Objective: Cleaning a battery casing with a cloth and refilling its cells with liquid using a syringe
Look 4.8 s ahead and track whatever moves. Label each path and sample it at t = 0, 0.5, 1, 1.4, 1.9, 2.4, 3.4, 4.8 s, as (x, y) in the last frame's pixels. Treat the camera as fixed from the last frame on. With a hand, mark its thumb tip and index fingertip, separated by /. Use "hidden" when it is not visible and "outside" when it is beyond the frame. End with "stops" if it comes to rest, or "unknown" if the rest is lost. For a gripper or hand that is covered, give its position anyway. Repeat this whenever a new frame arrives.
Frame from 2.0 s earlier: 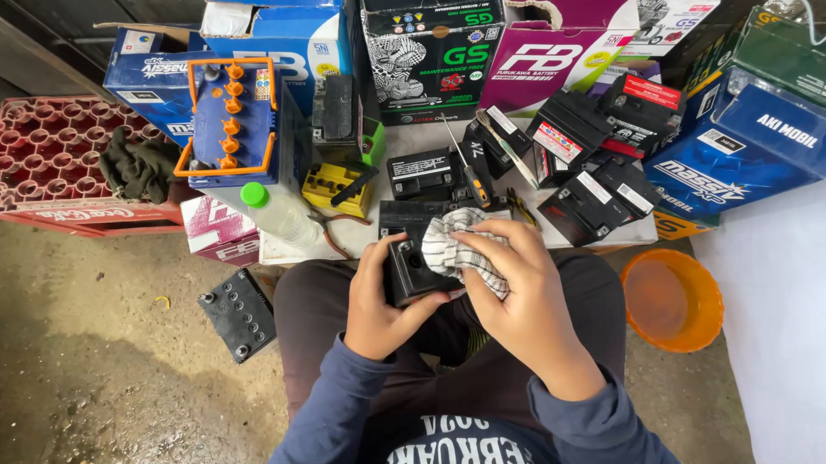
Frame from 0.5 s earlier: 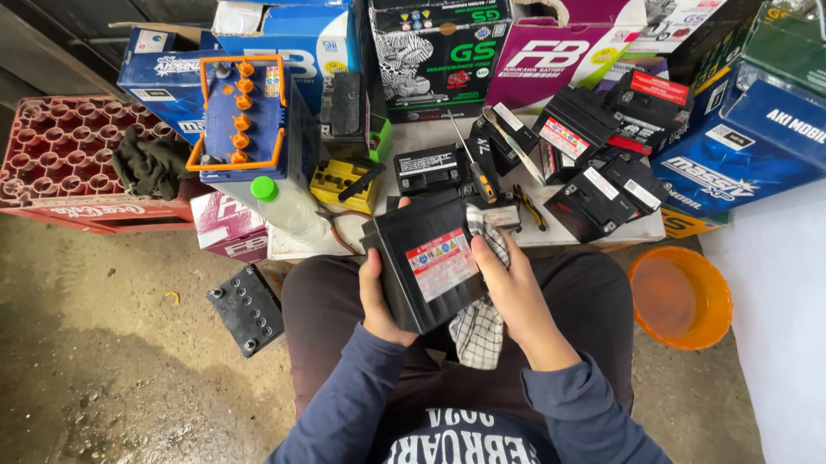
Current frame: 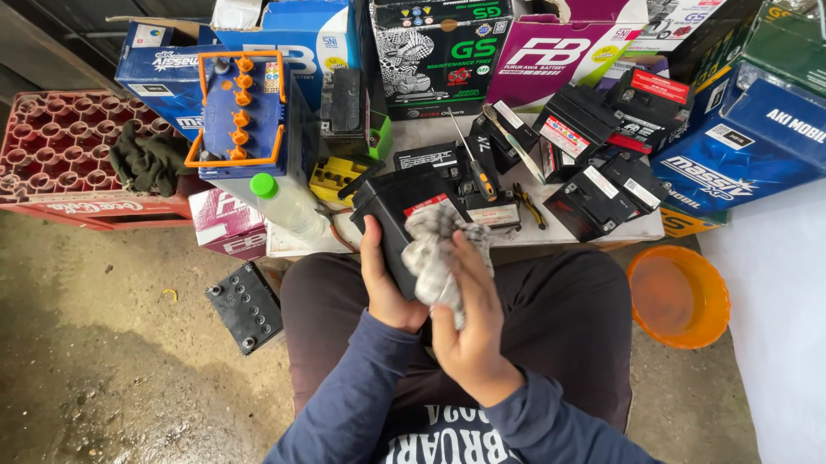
small black battery with six open cells: (403, 226) (409, 241) (404, 252) (421, 255) (408, 265) (410, 268) (434, 266) (274, 408)
white checkered cloth: (441, 255) (447, 259) (434, 274) (442, 284) (446, 245) (430, 255) (651, 59) hidden
left hand: (369, 223)/(412, 214) (371, 219)/(413, 213) (373, 243)/(378, 199) (408, 264)/(406, 208) (383, 260)/(410, 242) (399, 250)/(411, 213) (388, 247)/(424, 232) (217, 419)/(264, 385)
right hand: (435, 297)/(443, 259) (460, 287)/(453, 248) (432, 307)/(433, 272) (441, 331)/(439, 284) (449, 278)/(451, 242) (422, 301)/(420, 258) (626, 72)/(653, 42) (223, 430)/(206, 352)

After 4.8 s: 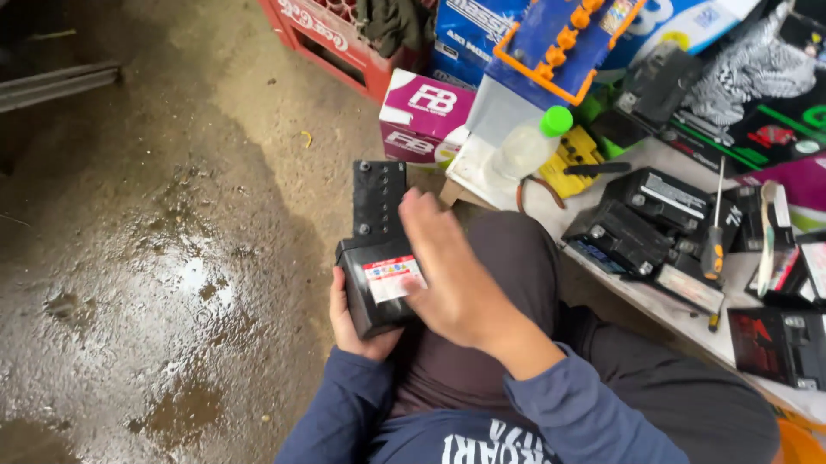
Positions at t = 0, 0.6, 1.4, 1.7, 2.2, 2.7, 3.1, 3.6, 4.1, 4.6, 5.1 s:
small black battery with six open cells: (379, 284) (325, 317) (341, 319) (351, 305) (410, 289) (582, 244) (640, 210) (638, 198) (630, 199) (628, 199) (641, 190)
left hand: (334, 262)/(377, 257) (270, 305)/(316, 293) (286, 300)/(331, 289) (306, 283)/(340, 270) (395, 291)/(392, 227) (614, 287)/(581, 172) (681, 276)/(655, 138) (677, 255)/(631, 148) (666, 245)/(624, 120) (650, 239)/(647, 140) (641, 228)/(634, 144)
right hand: (401, 285)/(408, 203) (345, 215)/(357, 136) (299, 232)/(308, 188) (287, 249)/(300, 197) (451, 293)/(461, 246) (529, 323)/(621, 269) (594, 265)/(672, 234) (684, 206)/(676, 198) (613, 240)/(665, 198) (632, 242)/(709, 184) (725, 251)/(759, 193)

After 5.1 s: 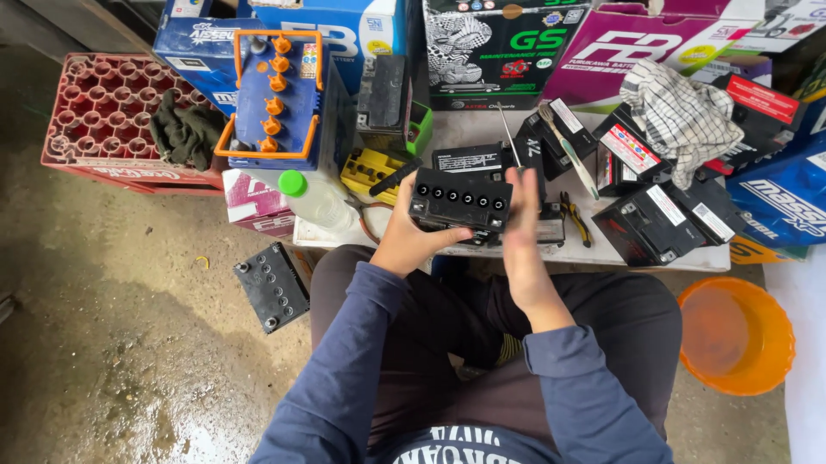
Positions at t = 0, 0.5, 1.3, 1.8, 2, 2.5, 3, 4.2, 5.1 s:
small black battery with six open cells: (461, 204) (468, 205) (471, 203) (461, 201) (453, 202) (453, 203) (453, 203) (347, 244) (445, 224)
left hand: (469, 238)/(431, 172) (474, 236)/(435, 172) (476, 235)/(437, 171) (468, 235)/(431, 172) (460, 235)/(418, 162) (406, 261)/(388, 223) (409, 265)/(398, 240) (371, 283)/(316, 233) (454, 256)/(414, 207)
right hand: (516, 239)/(530, 172) (556, 176)/(480, 178) (556, 163)/(485, 172) (548, 234)/(556, 213) (589, 276)/(597, 259) (539, 276)/(543, 255) (537, 273)/(547, 253) (502, 273)/(505, 255) (613, 254)/(619, 243)

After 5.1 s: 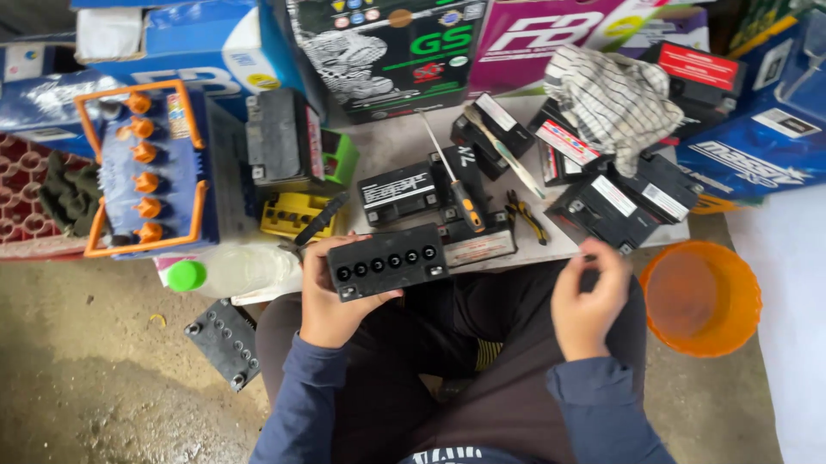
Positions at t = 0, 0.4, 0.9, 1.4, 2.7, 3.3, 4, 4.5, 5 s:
white checkered cloth: (612, 103) (610, 93) (804, 164) (598, 103) (596, 109) (596, 109) (596, 109) (588, 97) (373, 275)
small clear plastic syringe: hidden hidden hidden hidden hidden (545, 279) (352, 323) (326, 296) (340, 265)
left hand: (405, 294)/(351, 247) (401, 296)/(355, 242) (393, 288)/(350, 232) (354, 296)/(326, 238) (384, 301)/(343, 255) (420, 347)/(413, 318) (365, 326)/(377, 309) (375, 303)/(352, 293) (387, 280)/(352, 229)
right hand: (578, 256)/(583, 245) (615, 142)/(639, 95) outside (586, 151)/(635, 100) (522, 248)/(523, 221) (553, 302)/(560, 285) (554, 232)/(557, 223) (608, 101)/(622, 101) (382, 296)/(355, 270)

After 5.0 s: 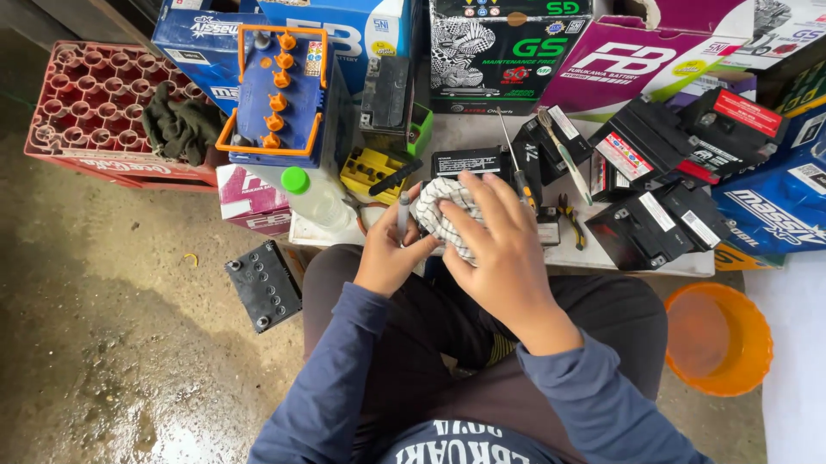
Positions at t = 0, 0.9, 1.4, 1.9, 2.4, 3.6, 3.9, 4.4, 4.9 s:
white checkered cloth: (448, 215) (572, 219) (637, 107) (655, 126) stops
small clear plastic syringe: (403, 219) (397, 214) (375, 235) (482, 310) (666, 329) (719, 359) (718, 359) (720, 359) (714, 360)
left hand: (442, 240)/(419, 189) (438, 240)/(414, 188) (397, 249)/(393, 247) (491, 325)/(506, 296) (671, 339)/(683, 338) (719, 406)/(745, 399) (721, 358)/(742, 354) (728, 358)/(746, 362) (724, 358)/(744, 362)
right hand: (451, 236)/(440, 203) (591, 222)/(620, 198) (634, 124)/(661, 104) (571, 294)/(586, 274) (662, 370)/(694, 366) (718, 369)/(725, 363) (720, 370)/(721, 364) (724, 372)/(721, 364) (716, 375)/(718, 369)

